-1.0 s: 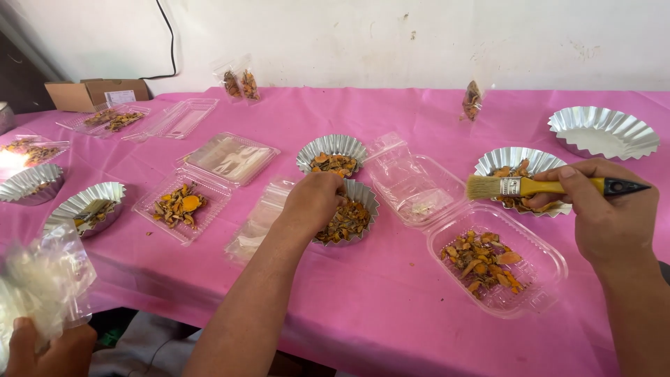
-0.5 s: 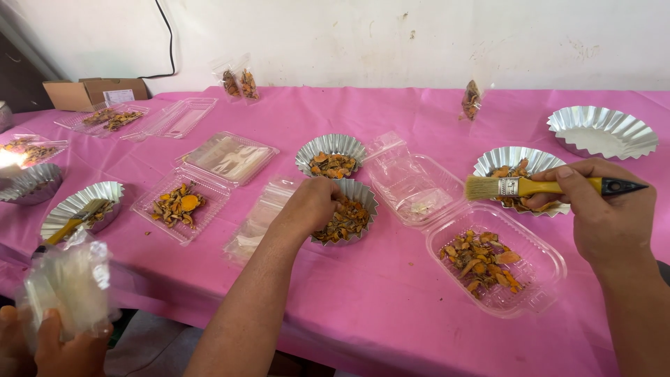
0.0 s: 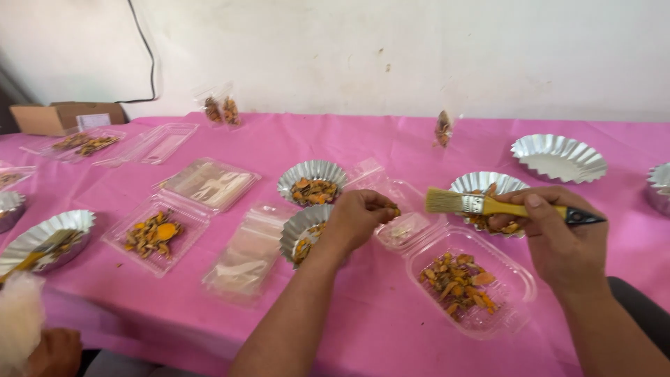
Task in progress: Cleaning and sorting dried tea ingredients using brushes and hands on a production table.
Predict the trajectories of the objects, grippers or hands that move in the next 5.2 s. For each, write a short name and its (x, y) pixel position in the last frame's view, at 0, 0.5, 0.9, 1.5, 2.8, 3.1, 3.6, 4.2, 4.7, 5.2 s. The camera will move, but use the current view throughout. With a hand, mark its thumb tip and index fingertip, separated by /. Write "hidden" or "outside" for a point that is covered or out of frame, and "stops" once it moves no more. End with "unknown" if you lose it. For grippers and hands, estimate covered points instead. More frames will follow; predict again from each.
yellow-handled paintbrush with black tip: (505, 207) (496, 200) (492, 201) (479, 226) (488, 209) (494, 208) (509, 200) (521, 193) (511, 201) (501, 208)
dried turmeric slice: (389, 214) (422, 210) (422, 213) (415, 212) (422, 206) (419, 211) hidden hidden hidden hidden
left hand: (395, 213)/(396, 211) (424, 211)/(425, 206) (423, 213)/(425, 209) (415, 211)/(421, 206) (419, 207)/(422, 200) (422, 211)/(424, 205) (433, 251)/(458, 248) (379, 231)/(378, 236) (322, 235)/(331, 241) (350, 212)/(354, 215)
right hand: (528, 202)/(511, 200) (513, 204)/(498, 195) (507, 206)/(496, 198) (490, 226)/(478, 219) (513, 207)/(496, 204) (522, 199)/(508, 199) (534, 188)/(520, 192) (548, 198)/(527, 185) (531, 190)/(512, 192) (521, 193)/(507, 200)

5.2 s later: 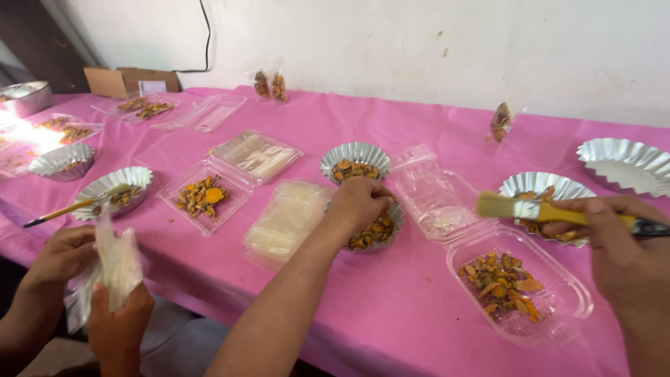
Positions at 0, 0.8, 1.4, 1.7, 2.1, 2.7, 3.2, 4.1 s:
yellow-handled paintbrush with black tip: (563, 215) (540, 237) (587, 208) (574, 210) (566, 212) (529, 222) (533, 228) (539, 214)
dried turmeric slice: (388, 202) (456, 211) hidden hidden hidden hidden hidden hidden
left hand: (391, 201)/(394, 204) (458, 211)/(461, 211) (454, 242)/(479, 238) (365, 218)/(374, 220) (369, 227)/(376, 228) (426, 216)/(434, 225) (443, 219)/(446, 225) (398, 224)/(429, 213)
right hand: (591, 201)/(571, 207) (556, 227)/(537, 222) (613, 192)/(595, 202) (603, 191)/(582, 201) (592, 193)/(574, 205) (554, 232)/(537, 217) (555, 230)/(537, 218) (541, 230)/(528, 213)

